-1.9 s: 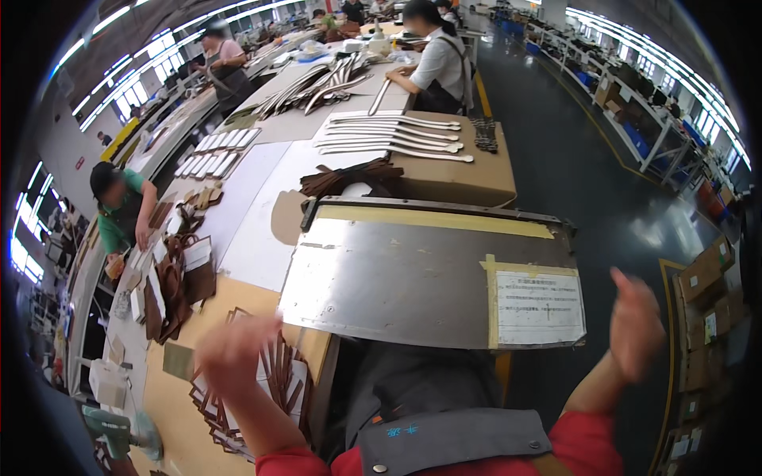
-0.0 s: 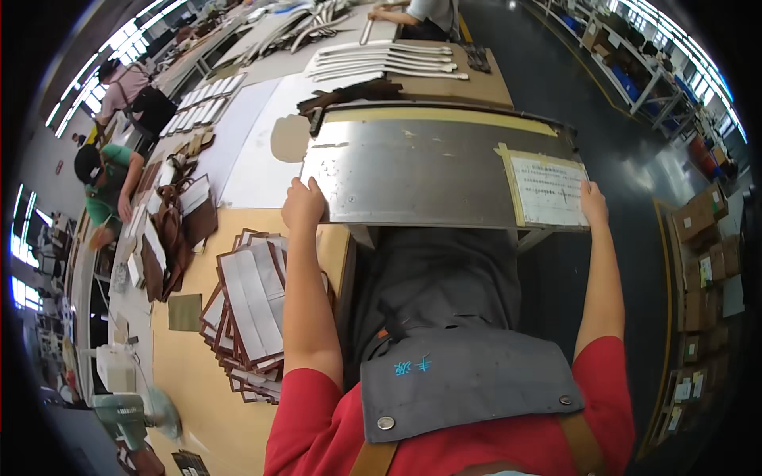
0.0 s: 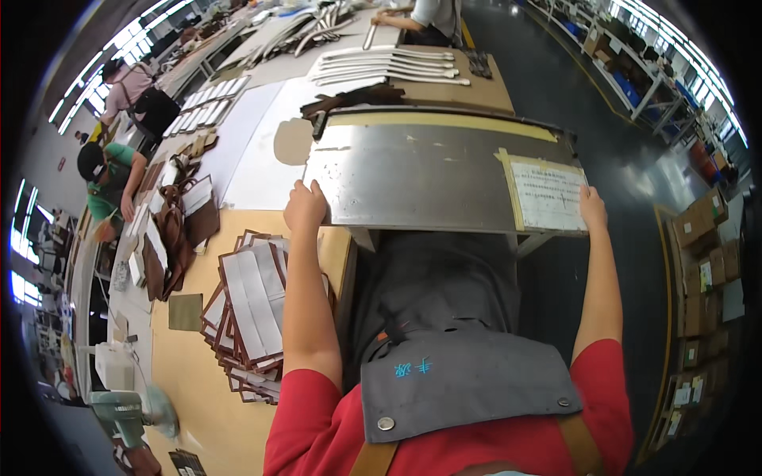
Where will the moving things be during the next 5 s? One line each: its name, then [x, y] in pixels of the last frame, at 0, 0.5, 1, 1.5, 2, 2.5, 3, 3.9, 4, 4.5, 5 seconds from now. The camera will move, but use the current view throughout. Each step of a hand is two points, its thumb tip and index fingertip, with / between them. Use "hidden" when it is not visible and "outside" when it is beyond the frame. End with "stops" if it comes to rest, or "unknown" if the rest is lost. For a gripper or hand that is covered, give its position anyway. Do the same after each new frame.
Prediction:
left hand: [313, 182]/[300, 187] [371, 150]/[368, 139] [414, 146]/[418, 136] [419, 148]/[422, 140] [410, 150]/[414, 140] [413, 148]/[417, 139] [414, 148]/[419, 139] [412, 151]/[418, 140] [412, 150]/[419, 138] [417, 148]/[421, 138] [415, 140]/[417, 132]
right hand: [582, 184]/[585, 189] [492, 87]/[492, 86] [364, 104]/[366, 111] [353, 110]/[362, 118] [366, 88]/[384, 100] [542, 121]/[546, 129] [540, 126]/[550, 127] [544, 127]/[553, 127] [547, 129]/[551, 132] [552, 128]/[561, 131] [524, 134]/[526, 139]

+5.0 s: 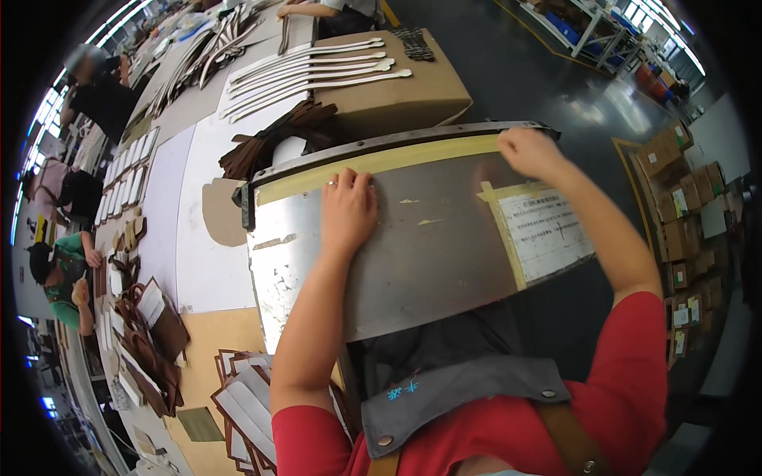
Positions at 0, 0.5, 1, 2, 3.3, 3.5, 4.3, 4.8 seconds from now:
stack of brown-edged white leather panels: [250, 407] [250, 407] [250, 407] [250, 407] [250, 407] [250, 407] [286, 411] [263, 440]
left hand: [370, 188]/[370, 177] [366, 208]/[361, 191] [211, 411]/[196, 397] [220, 463]/[211, 456] [212, 417]/[205, 410] [212, 417]/[205, 410] [255, 404]/[223, 401] [226, 455]/[211, 448]
right hand: [501, 145]/[503, 147] [500, 183]/[494, 168] [503, 176]/[495, 162] [394, 118]/[389, 113] [291, 144]/[300, 150] [299, 138]/[305, 143] [376, 120]/[388, 130] [354, 277]/[356, 269]

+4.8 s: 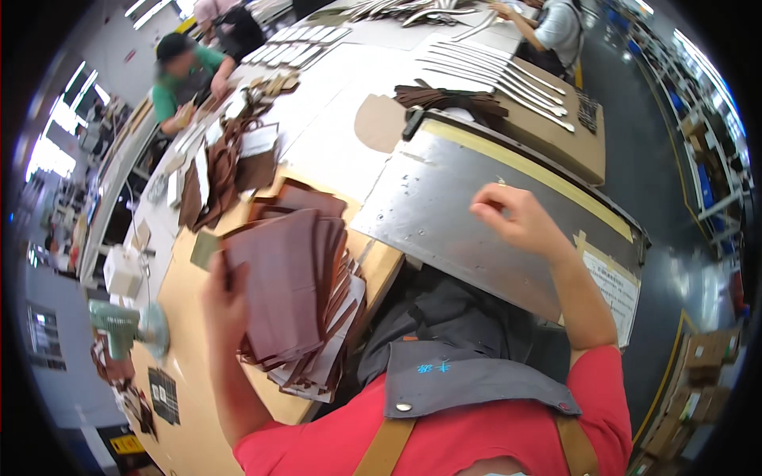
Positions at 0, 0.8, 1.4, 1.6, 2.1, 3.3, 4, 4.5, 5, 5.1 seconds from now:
stack of brown-edged white leather panels: [281, 283] [422, 232] [426, 225] stops
brown-edged white leather panel: hidden [464, 213] [492, 209] [507, 210] [572, 226] [521, 180] [521, 183] [519, 185] [516, 187] [518, 194]
brown-edged white leather panel: hidden hidden hidden hidden [494, 214] [490, 251] stops
left hand: [241, 267]/[232, 252] [489, 205]/[495, 199] [468, 243]/[483, 204] [458, 251]/[480, 215] [459, 243]/[475, 227] [490, 178]/[490, 153] [489, 180]/[489, 158] [485, 175]/[489, 157] [487, 170]/[490, 151] [491, 161]/[496, 142]
right hand: [477, 209]/[478, 208] [513, 222]/[512, 204] [541, 209]/[537, 201] [553, 210]/[546, 207] [619, 231]/[614, 228] [555, 203]/[559, 187] [550, 209]/[554, 190] [552, 191]/[550, 178] [519, 176]/[523, 171] [523, 179]/[528, 174]

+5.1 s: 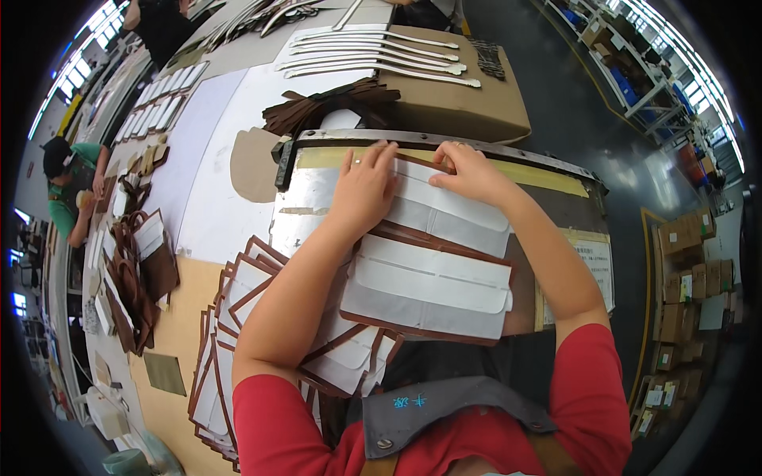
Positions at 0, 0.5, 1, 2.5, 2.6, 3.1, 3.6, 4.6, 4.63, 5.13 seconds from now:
brown-edged white leather panel: [438, 205] [426, 170] [433, 181] [439, 193] [439, 191] [503, 214] [567, 241] stops
brown-edged white leather panel: [429, 287] [429, 287] [429, 287] [429, 287] [429, 287] [429, 287] [429, 287] [420, 185] [421, 184] [427, 185]
left hand: [392, 171]/[390, 145] [393, 193]/[397, 170] [398, 197]/[398, 171] [390, 182]/[375, 156] [390, 181]/[375, 155] [365, 174]/[358, 162] [404, 239]/[403, 219] [381, 189]/[376, 161] [382, 189]/[376, 162] [388, 187]/[384, 159]
right hand: [438, 176]/[442, 166] [439, 235]/[443, 245] [469, 196]/[467, 173] [467, 181]/[460, 168] [483, 186]/[479, 174] [538, 219]/[533, 205] [622, 221]/[618, 213] [451, 152]/[453, 150] [454, 151]/[456, 148] [473, 188]/[473, 168]

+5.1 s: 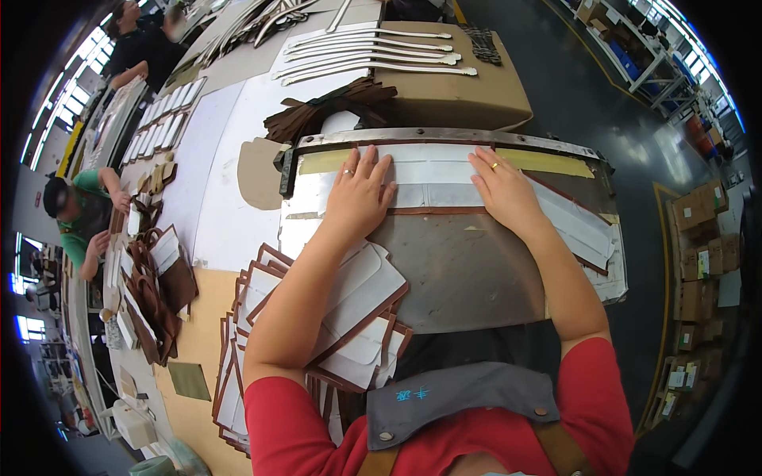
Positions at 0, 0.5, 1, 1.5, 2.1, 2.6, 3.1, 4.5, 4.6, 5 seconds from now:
brown-edged white leather panel: [429, 178] [427, 184] [428, 184] [416, 185] [423, 202] [408, 159] [416, 177] [418, 186] stops
left hand: [391, 184]/[385, 157] [388, 190]/[384, 163] [378, 181]/[379, 162] [376, 182]/[362, 157] [368, 150]/[369, 152] [337, 132]/[324, 114] [395, 194]/[396, 168] [392, 188]/[378, 156] [389, 184]/[373, 152] [383, 188]/[357, 158]
right hand: [475, 178]/[474, 157] [475, 188]/[472, 165] [473, 170]/[468, 154] [400, 167]/[396, 157] [394, 154]/[396, 153] [440, 135]/[440, 137] [459, 184]/[457, 177] [400, 164]/[388, 154] [405, 164]/[392, 156] [483, 163]/[478, 160]

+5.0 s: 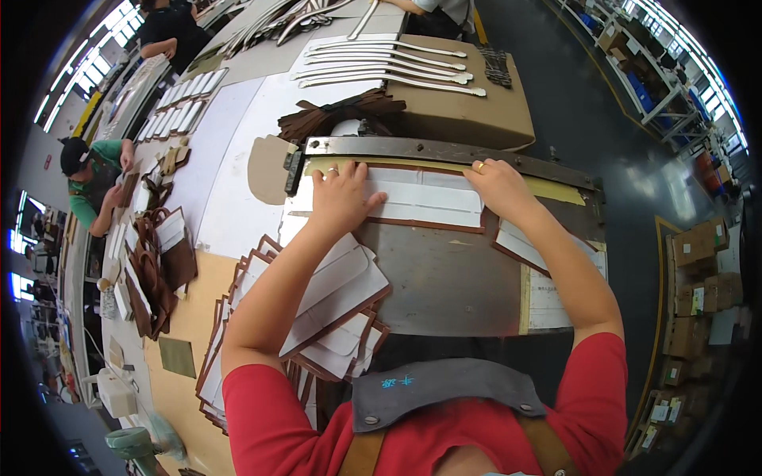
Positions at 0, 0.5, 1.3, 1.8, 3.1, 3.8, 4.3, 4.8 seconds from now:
brown-edged white leather panel: [414, 196] [427, 193] [568, 263] [588, 279] stops
brown-edged white leather panel: [333, 289] [333, 289] [347, 274] [381, 257] [429, 190] stops
left hand: [381, 196]/[361, 166] [352, 181]/[345, 155] [410, 271]/[411, 232] [440, 264]/[444, 236] [402, 189]/[394, 163] [401, 191]/[398, 167] stops
right hand: [478, 182]/[474, 179] [486, 182]/[488, 164] [554, 265]/[554, 245] [450, 217]/[451, 206] [481, 195]/[481, 173] [476, 200]/[474, 179] stops

